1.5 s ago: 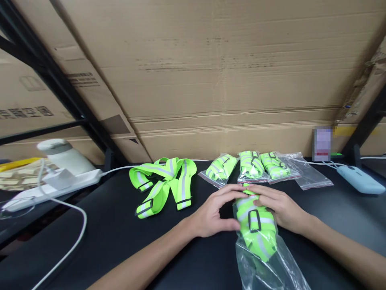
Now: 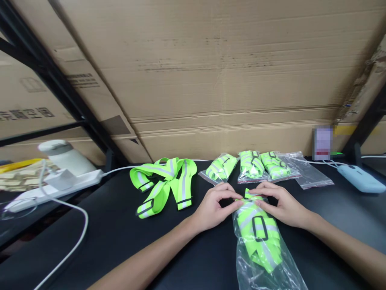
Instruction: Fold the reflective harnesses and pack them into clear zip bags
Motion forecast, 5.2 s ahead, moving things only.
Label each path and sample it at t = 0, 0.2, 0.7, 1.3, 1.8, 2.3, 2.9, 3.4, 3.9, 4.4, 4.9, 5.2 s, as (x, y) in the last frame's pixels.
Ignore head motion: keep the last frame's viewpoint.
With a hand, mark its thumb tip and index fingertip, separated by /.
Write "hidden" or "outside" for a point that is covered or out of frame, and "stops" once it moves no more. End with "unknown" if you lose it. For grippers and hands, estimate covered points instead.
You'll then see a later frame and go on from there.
clear zip bag with folded green reflective harness: (260, 238) (260, 239) (260, 245) (254, 248) (255, 244) (235, 236) (250, 197) (252, 191) (248, 164) (253, 167) (255, 165) (256, 163)
left hand: (243, 202)/(245, 200) (243, 201)/(244, 202) (243, 202)/(246, 202) (241, 198)/(243, 201) (243, 196)/(241, 199) (236, 188)/(234, 193) (224, 180)/(221, 187) (238, 189)/(226, 202) (234, 168)/(237, 183) (244, 167)/(246, 188) (244, 164)/(247, 183) (250, 169)/(257, 183)
right hand: (257, 202)/(248, 194) (257, 202)/(247, 190) (257, 204)/(246, 199) (253, 207)/(246, 203) (255, 198)/(250, 194) (255, 207)/(246, 191) (263, 191)/(255, 177) (266, 179)/(264, 169) (268, 162)/(264, 153) (259, 169)/(257, 164) (259, 169)/(258, 163) (257, 175)/(256, 168)

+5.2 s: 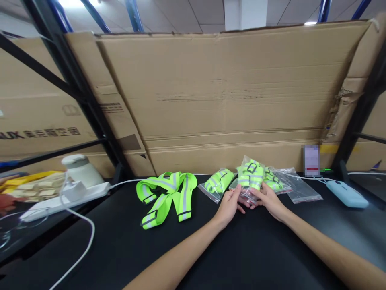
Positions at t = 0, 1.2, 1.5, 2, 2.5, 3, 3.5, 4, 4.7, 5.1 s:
left hand: (243, 183)/(251, 197) (247, 203)/(242, 197) (241, 201)/(243, 200) (241, 201)/(245, 193) (241, 199)/(244, 182) (235, 192)/(240, 193) (236, 190)/(238, 191) (242, 196)/(244, 195) stops
right hand: (250, 189)/(251, 183) (257, 200)/(255, 193) (258, 201)/(261, 203) (262, 196)/(255, 187) (259, 196)/(257, 189) (264, 193)/(258, 191) (264, 191)/(260, 188) (260, 196)/(256, 197) stops

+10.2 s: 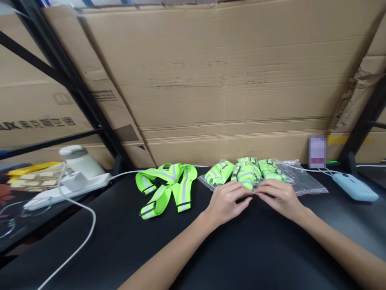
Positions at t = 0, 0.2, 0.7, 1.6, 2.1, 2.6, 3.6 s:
clear zip bag with folded green reflective harness: (246, 177) (246, 177) (246, 177) (248, 177) (246, 177) (246, 177) (241, 167)
left hand: (252, 195)/(252, 194) (249, 192)/(250, 194) (249, 193)/(249, 193) (251, 195)/(248, 194) (250, 193)/(249, 194) (250, 193)/(249, 192) (238, 183)/(241, 177)
right hand: (259, 192)/(255, 192) (260, 191)/(255, 192) (259, 193)/(254, 193) (258, 193)/(254, 192) (258, 192)/(254, 191) (259, 191)/(255, 191) (252, 202)/(249, 174)

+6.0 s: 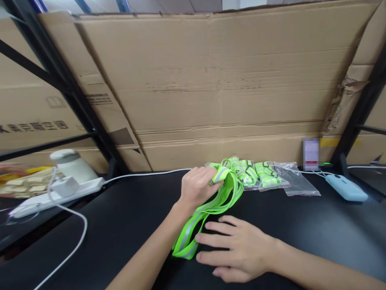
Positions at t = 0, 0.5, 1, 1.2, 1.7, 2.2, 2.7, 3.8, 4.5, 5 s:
loose neon green reflective harness: (212, 201) (215, 195) (222, 197) (235, 186) (241, 168) (239, 179) (240, 175) (237, 192) (236, 185) (237, 179)
left hand: (221, 175)/(213, 180) (213, 171)/(210, 179) (219, 194)/(229, 193) (231, 199)/(241, 197) (223, 165)/(228, 167) (216, 179)/(216, 170) (231, 197)/(235, 192) (187, 226)/(186, 217) (189, 193)/(183, 193) (187, 184)/(184, 181)
right hand: (215, 278)/(199, 261) (211, 252)/(207, 217) (227, 213)/(231, 175) (240, 184)/(241, 156) unknown

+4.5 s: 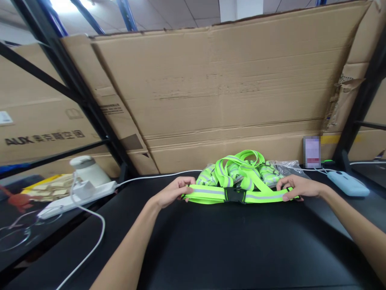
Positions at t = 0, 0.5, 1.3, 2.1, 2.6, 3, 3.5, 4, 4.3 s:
loose neon green reflective harness: (239, 182) (240, 177) (239, 172) (240, 174) (239, 172) (240, 171) (239, 170) (238, 171) (240, 178)
left hand: (196, 191)/(191, 192) (194, 183)/(191, 180) (196, 185)/(196, 173) (195, 179)/(196, 176) (193, 174)/(192, 174) (191, 177)/(191, 174) (193, 181)/(193, 172) (191, 173)/(193, 170) (207, 172)/(209, 176)
right hand: (282, 200)/(280, 194) (286, 189)/(300, 187) (292, 178)/(285, 175) (289, 166)/(293, 171) (289, 171)/(292, 174) (290, 171)/(295, 175) (297, 176)/(290, 165) (294, 164)/(287, 162) (277, 164)/(276, 173)

